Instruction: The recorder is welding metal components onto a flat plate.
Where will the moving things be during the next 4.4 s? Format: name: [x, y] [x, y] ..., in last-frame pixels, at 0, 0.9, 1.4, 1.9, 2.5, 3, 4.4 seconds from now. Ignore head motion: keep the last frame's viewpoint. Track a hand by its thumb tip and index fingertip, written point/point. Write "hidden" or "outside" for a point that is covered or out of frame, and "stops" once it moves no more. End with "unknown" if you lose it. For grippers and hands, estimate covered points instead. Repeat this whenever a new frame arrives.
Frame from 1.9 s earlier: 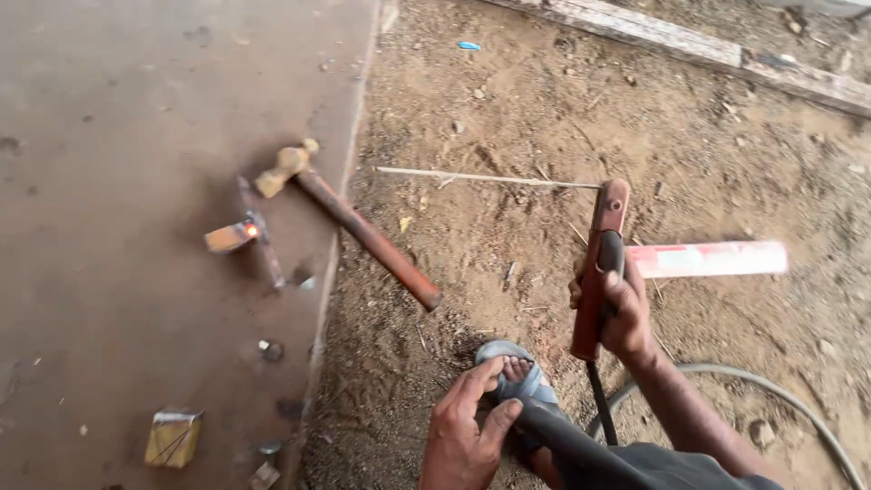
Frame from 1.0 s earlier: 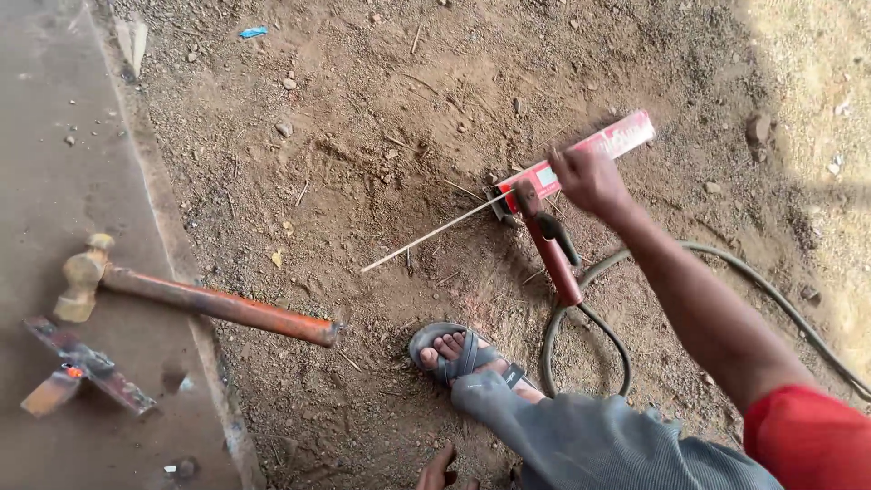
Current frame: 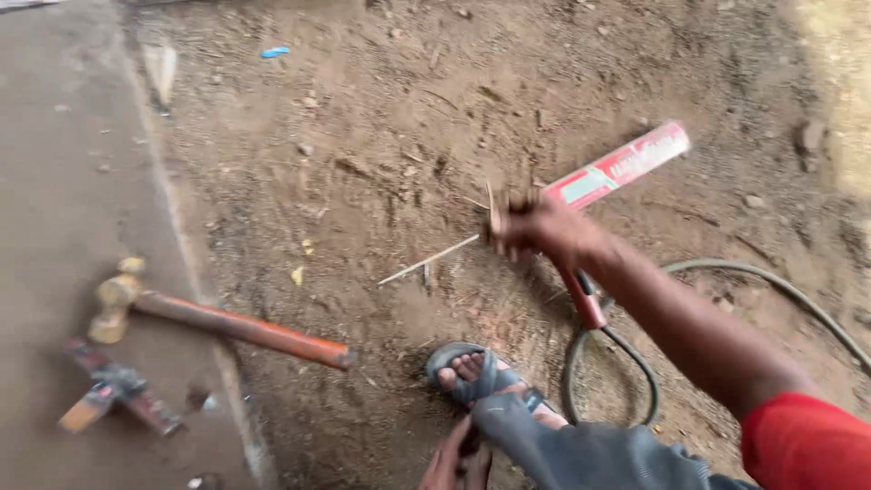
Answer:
red electrode holder with welding rod: [577, 283] [579, 270] [565, 281] [539, 302] [449, 363] [436, 374] [422, 385]
short thin stick: [493, 210] [398, 421] outside outside [75, 486] [79, 484] outside
left hand: [481, 447]/[464, 415] [410, 450]/[390, 440] outside outside outside outside outside
right hand: [490, 224]/[489, 231] [570, 256]/[574, 257] unknown

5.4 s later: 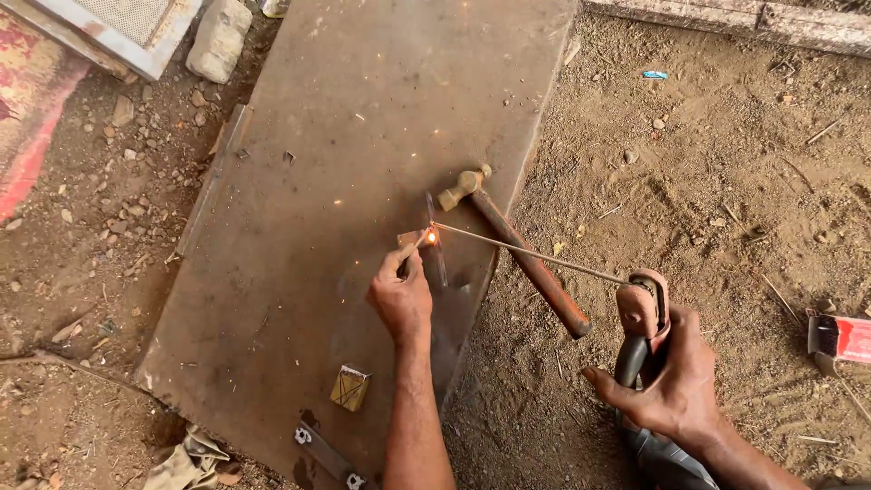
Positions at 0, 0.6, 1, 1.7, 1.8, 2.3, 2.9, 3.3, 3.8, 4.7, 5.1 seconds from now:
red electrode holder with welding rod: [638, 340] [633, 338] [634, 337] [636, 338] [635, 337] [629, 330] [633, 338] [627, 335] [623, 340] [718, 338] [868, 383]
short thin stick: [418, 244] hidden hidden [419, 243] [419, 242] [415, 249] [410, 259] [400, 301] [422, 409] [429, 407] hidden
left hand: [413, 251]/[408, 245] [416, 253]/[411, 245] [420, 257]/[412, 246] [417, 246]/[411, 243] [419, 244]/[413, 241] [418, 249]/[416, 247] [407, 269]/[398, 267] [397, 314]/[387, 311] [409, 426]/[404, 417] [420, 415]/[414, 405] [498, 462]/[501, 457]
right hand: [593, 367]/[651, 312] [586, 369]/[648, 307] [586, 368]/[647, 306] [590, 365]/[649, 304] [589, 365]/[649, 305] [583, 364]/[648, 301] [588, 367]/[647, 307] [584, 368]/[642, 303] [580, 372]/[639, 309] [666, 355]/[725, 314] [870, 341]/[857, 350]

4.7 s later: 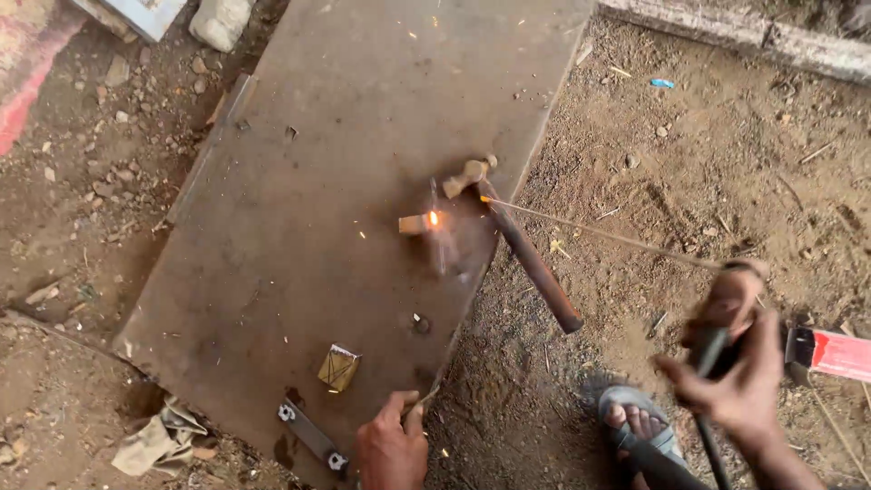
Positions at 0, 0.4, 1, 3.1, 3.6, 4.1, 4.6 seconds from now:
red electrode holder with welding rod: [716, 340] [845, 392] [801, 407] [849, 376] stops
wooden-handled ball-peen hammer: [517, 242] [517, 242] [517, 242] [539, 316] [577, 319] [576, 321] [530, 301]
welded T-shaped metal bracket: [430, 223] [430, 223] [430, 223] [430, 223] [430, 223] [430, 223] [468, 245]
left hand: [417, 407]/[411, 396] [493, 456]/[496, 452] [493, 475]/[503, 475] outside/[533, 484] [524, 472]/[530, 466] [532, 470]/[535, 465] [531, 472]/[540, 459]
right hand: [666, 356]/[722, 318] [849, 352]/[836, 361] [775, 360]/[810, 360] [603, 382]/[601, 327] [626, 393]/[624, 338] [634, 387]/[622, 334] [601, 355]/[584, 312]

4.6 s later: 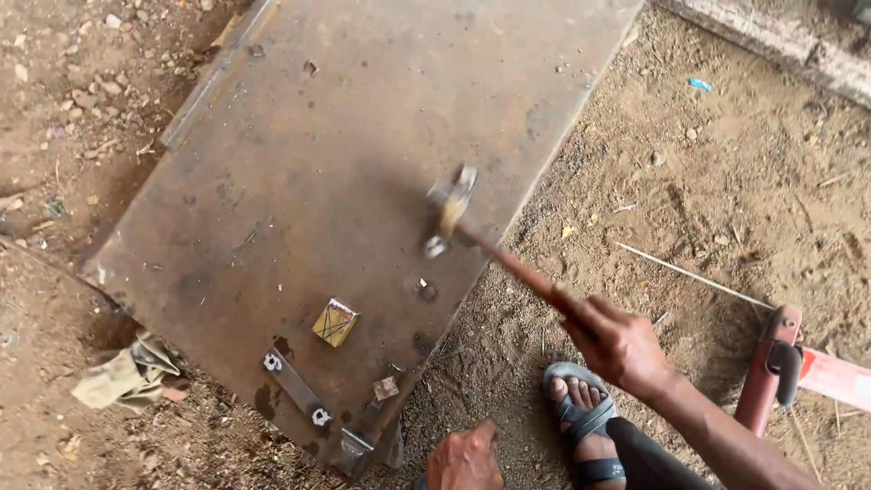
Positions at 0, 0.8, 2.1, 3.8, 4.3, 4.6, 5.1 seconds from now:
wooden-handled ball-peen hammer: [523, 272] [539, 208] [584, 310] [582, 326] stops
welded T-shaped metal bracket: [449, 210] [508, 103] stops
short yellow rectangular metal tube: [335, 323] [335, 323] [335, 323] [432, 372] outside outside outside
left hand: [481, 441]/[489, 429] [482, 434]/[485, 428] [465, 436]/[471, 411] [404, 416]/[413, 329] outside outside outside
right hand: [566, 333]/[556, 291] [581, 256]/[570, 222] [610, 363]/[620, 326] unknown

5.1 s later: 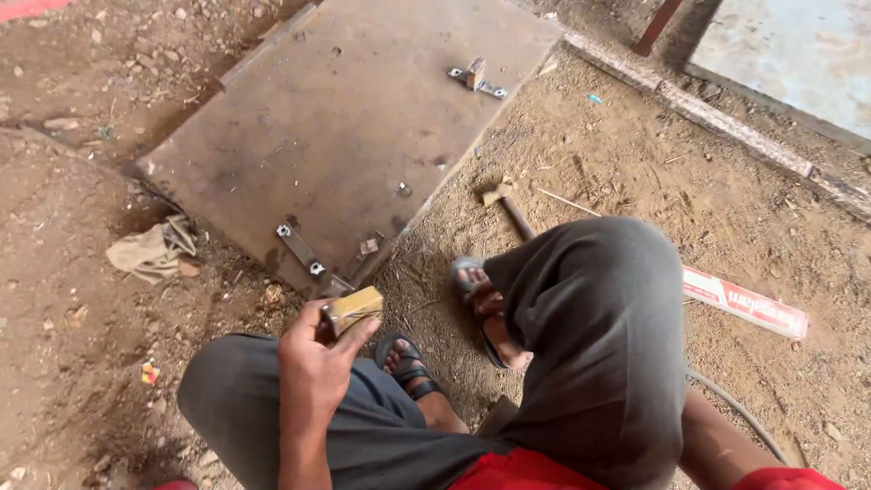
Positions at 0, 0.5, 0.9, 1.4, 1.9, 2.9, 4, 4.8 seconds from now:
short yellow rectangular metal tube: [352, 310] [358, 280] [384, 236] [438, 203] [449, 217] [459, 210] [428, 176] [404, 181]
flat metal strip with two holes: [299, 249] [299, 249] [299, 249] [302, 255] [311, 251] [411, 194] [414, 197] [401, 200]
left hand: [370, 318]/[351, 302] [351, 300]/[341, 283] [362, 243]/[368, 220] [312, 249]/[292, 250] [321, 261]/[305, 261] [402, 202]/[393, 188] [406, 213]/[392, 196] [400, 212]/[386, 178]
right hand: [572, 348]/[563, 336] [465, 254]/[452, 248] [400, 259]/[372, 226] [444, 214]/[448, 207] [457, 229]/[453, 215] [466, 217]/[466, 207] [436, 176]/[434, 161] [413, 192]/[395, 160]

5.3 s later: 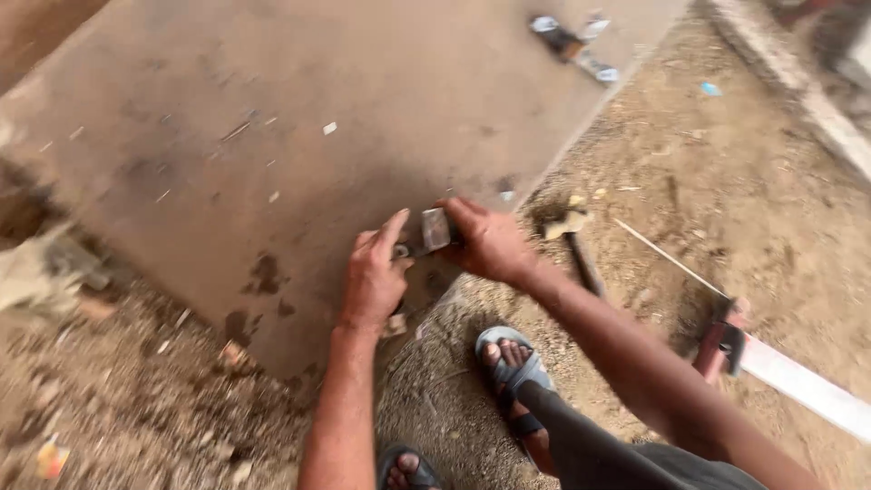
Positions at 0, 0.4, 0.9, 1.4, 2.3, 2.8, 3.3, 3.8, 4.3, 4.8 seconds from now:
short yellow rectangular metal tube: [435, 230] [440, 238] [431, 247] [463, 242] [535, 252] [572, 233] [462, 226] [457, 231] stops
flat metal strip with two holes: [418, 245] [424, 239] [426, 262] [427, 248] [451, 233] [455, 235] [446, 229] stops
left hand: [410, 262]/[404, 209] [407, 240]/[406, 201] [415, 278]/[387, 243] [445, 289]/[408, 260] [455, 259]/[446, 254] [443, 260]/[433, 253] [435, 260]/[423, 232] stops
right hand: [439, 250]/[436, 203] [449, 257]/[452, 213] [434, 257]/[437, 228] [461, 257]/[467, 239] [525, 271]/[528, 255] [568, 241]/[562, 219] [458, 245]/[465, 225] [448, 248]/[458, 225] [450, 256]/[458, 231] [447, 258]/[458, 227]

